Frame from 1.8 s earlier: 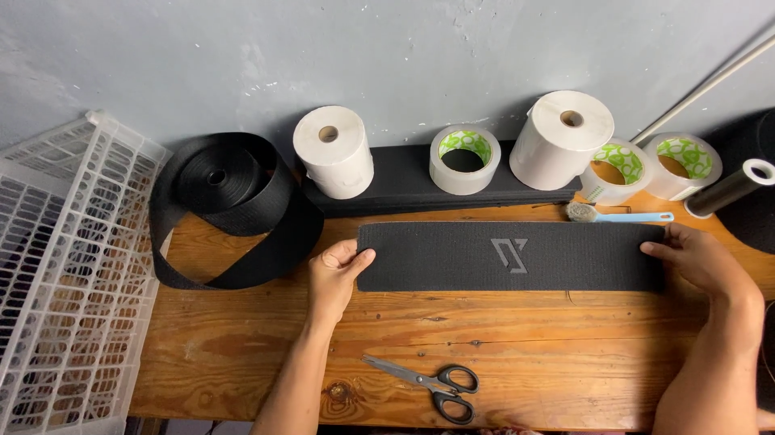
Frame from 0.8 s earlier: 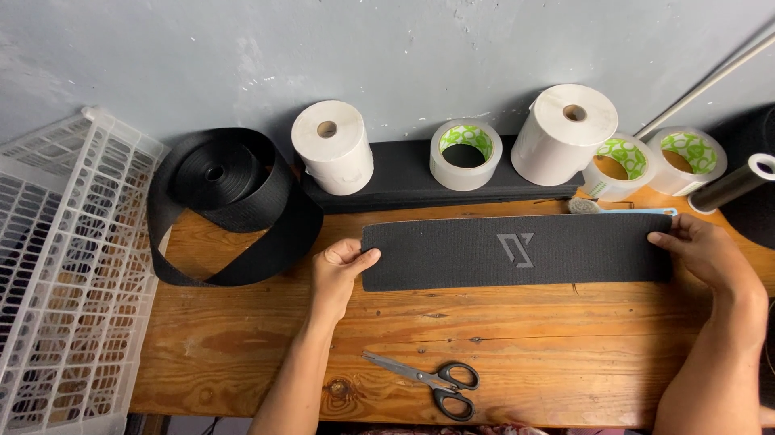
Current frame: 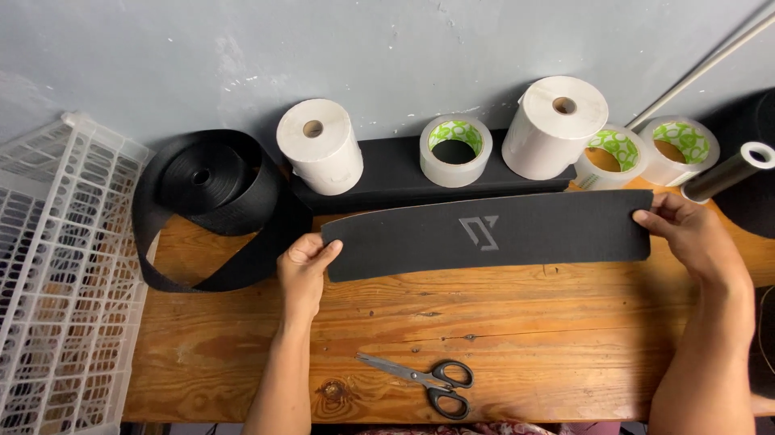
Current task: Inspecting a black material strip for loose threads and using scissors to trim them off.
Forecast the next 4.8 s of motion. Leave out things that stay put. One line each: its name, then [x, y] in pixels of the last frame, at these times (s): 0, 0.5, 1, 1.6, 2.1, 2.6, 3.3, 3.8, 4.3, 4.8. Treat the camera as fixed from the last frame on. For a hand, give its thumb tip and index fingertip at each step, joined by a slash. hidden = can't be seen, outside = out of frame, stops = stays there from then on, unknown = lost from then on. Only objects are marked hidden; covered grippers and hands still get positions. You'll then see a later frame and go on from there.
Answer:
black strip with grey logo: [481, 233] [473, 215] [468, 214] [437, 229] [466, 255] [463, 251] [492, 242] [514, 249] [524, 253] [526, 254]
left hand: [338, 244]/[335, 243] [334, 236]/[331, 237] [337, 235]/[334, 235] [273, 238]/[267, 239] [250, 261]/[245, 265] [246, 265]/[243, 264] [319, 252]/[306, 264] [369, 259]/[368, 241] [379, 264]/[375, 247] [382, 269]/[374, 251]
right hand: [639, 214]/[639, 209] [599, 215]/[640, 207] [558, 248]/[586, 241] [650, 224]/[648, 217] [703, 263]/[733, 256] [695, 266]/[685, 274] [694, 218]/[719, 212] [659, 230]/[669, 216] [668, 228]/[680, 216] [670, 227]/[683, 218]

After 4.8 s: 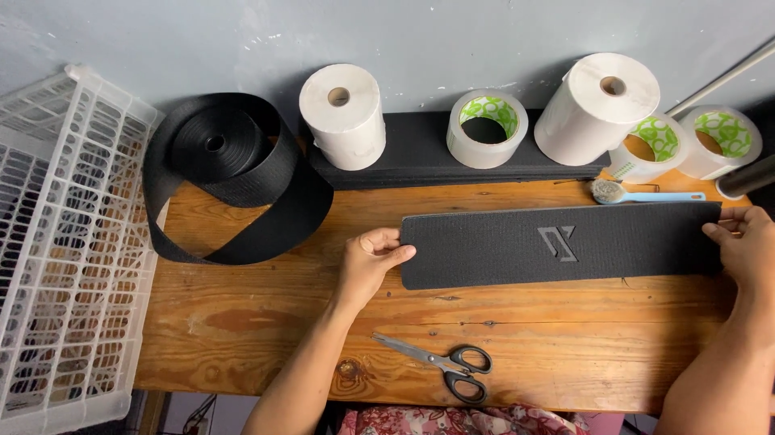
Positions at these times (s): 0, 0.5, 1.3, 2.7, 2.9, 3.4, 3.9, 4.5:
black strip with grey logo: [557, 244] [556, 243] [553, 241] [543, 231] [543, 231] [540, 231] [534, 235] [530, 242]
left hand: [413, 253]/[403, 234] [410, 247]/[404, 241] [410, 244]/[402, 244] [393, 238]/[380, 243] [392, 238]/[380, 243] [392, 237]/[377, 243] [388, 234]/[372, 240] [388, 234]/[370, 244]
right hand: [706, 224]/[720, 215] [706, 224]/[717, 214] [704, 224]/[715, 214] [711, 211]/[735, 207] [712, 209]/[736, 208] [709, 214]/[710, 212] [696, 223]/[690, 219] [681, 236]/[680, 237]

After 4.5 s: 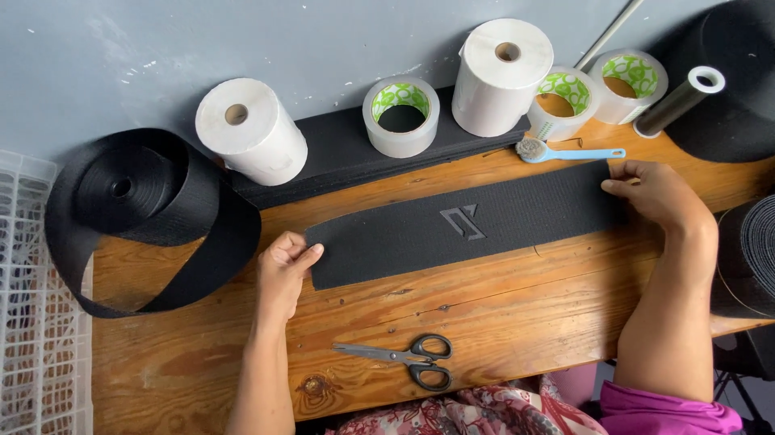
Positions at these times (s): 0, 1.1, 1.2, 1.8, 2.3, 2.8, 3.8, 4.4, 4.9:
black strip with grey logo: [463, 222] [487, 261] [488, 257] [490, 250] [493, 247] [489, 239] [490, 246] [495, 252] [496, 252]
left hand: [321, 245]/[301, 260] [347, 250]/[347, 246] [348, 246]/[347, 240] [362, 254]/[363, 248] [371, 280]/[372, 271] [361, 249]/[365, 255] [356, 209]/[358, 205] [355, 214]/[353, 210] [353, 215]/[349, 212]
right hand: [603, 185]/[603, 186] [363, 232]/[367, 231] [365, 226]/[368, 228] [372, 210]/[374, 213] [378, 195]/[380, 198] [382, 191]/[384, 193] [372, 206]/[374, 208] [378, 201]/[380, 204] [378, 201]/[379, 204]

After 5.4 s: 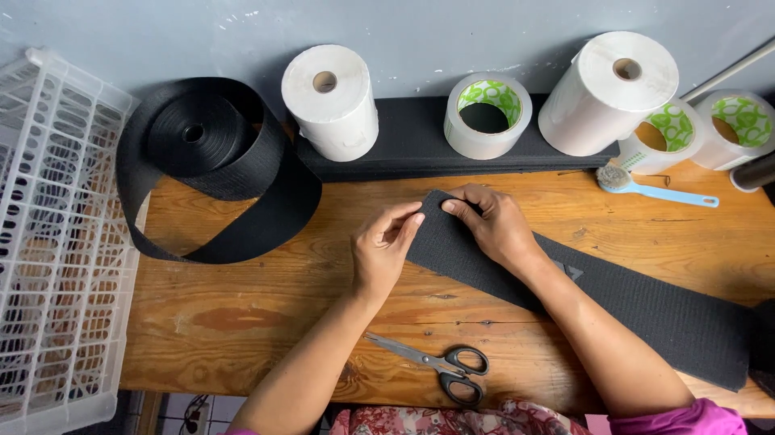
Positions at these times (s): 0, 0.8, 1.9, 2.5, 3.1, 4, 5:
left hand: [417, 215]/[418, 204] [418, 215]/[417, 201] [414, 216]/[427, 198] [430, 239]/[436, 193] [423, 228]/[427, 218] [410, 212]/[412, 195] [418, 216]/[414, 213]
right hand: [445, 202]/[444, 206] [443, 201]/[443, 204] [440, 200]/[441, 210] [446, 190]/[448, 200] [454, 186]/[455, 196] [447, 192]/[447, 196] [441, 210]/[441, 213]

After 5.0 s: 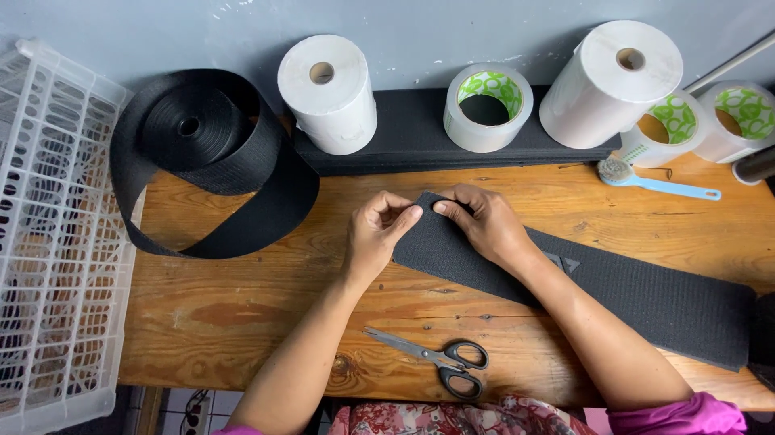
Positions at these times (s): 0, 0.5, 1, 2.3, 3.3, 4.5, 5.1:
black strip with grey logo: [558, 273] [559, 273] [557, 273] [566, 252] [573, 254] [564, 270] [560, 257]
left hand: [418, 210]/[414, 208] [414, 209]/[411, 210] [410, 206]/[406, 208] [421, 222]/[397, 228] [412, 213]/[409, 216] [413, 214]/[410, 206] [412, 210]/[404, 209]
right hand: [441, 204]/[442, 207] [429, 206]/[429, 197] [447, 271]/[445, 248] [491, 209]/[485, 179] [496, 214]/[493, 188] [491, 224]/[480, 215] [490, 215]/[487, 205]

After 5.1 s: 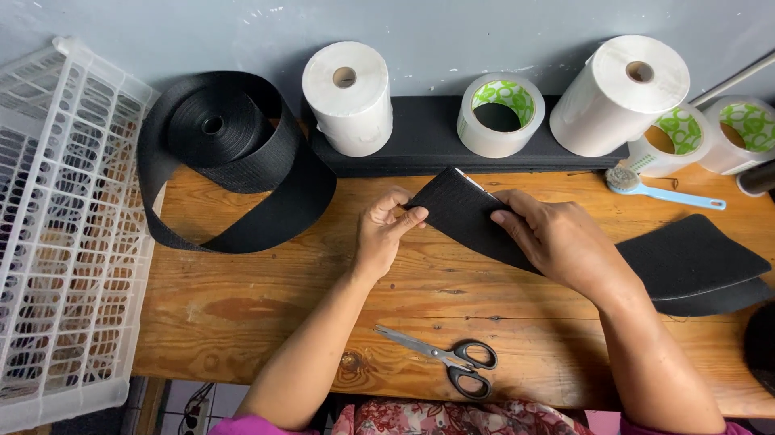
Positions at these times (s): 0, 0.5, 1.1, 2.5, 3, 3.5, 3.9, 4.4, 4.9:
black strip with grey logo: [569, 257] [565, 257] [555, 285] [550, 273] [550, 271] [530, 261] [509, 237] [453, 258] [421, 244]
left hand: [425, 210]/[416, 209] [424, 208]/[419, 206] [415, 201]/[411, 172] [418, 198]/[418, 180] [415, 193]/[419, 180] [397, 187]/[397, 180] [350, 191]/[353, 185] [449, 251]/[448, 225] [419, 235]/[405, 223]
right hand: [502, 215]/[499, 206] [498, 217]/[491, 206] [461, 254]/[436, 228] [459, 190]/[464, 193] [458, 190]/[464, 194] [464, 212]/[475, 204] [539, 234]/[536, 216] [468, 249]/[475, 240] [586, 234]/[586, 225]

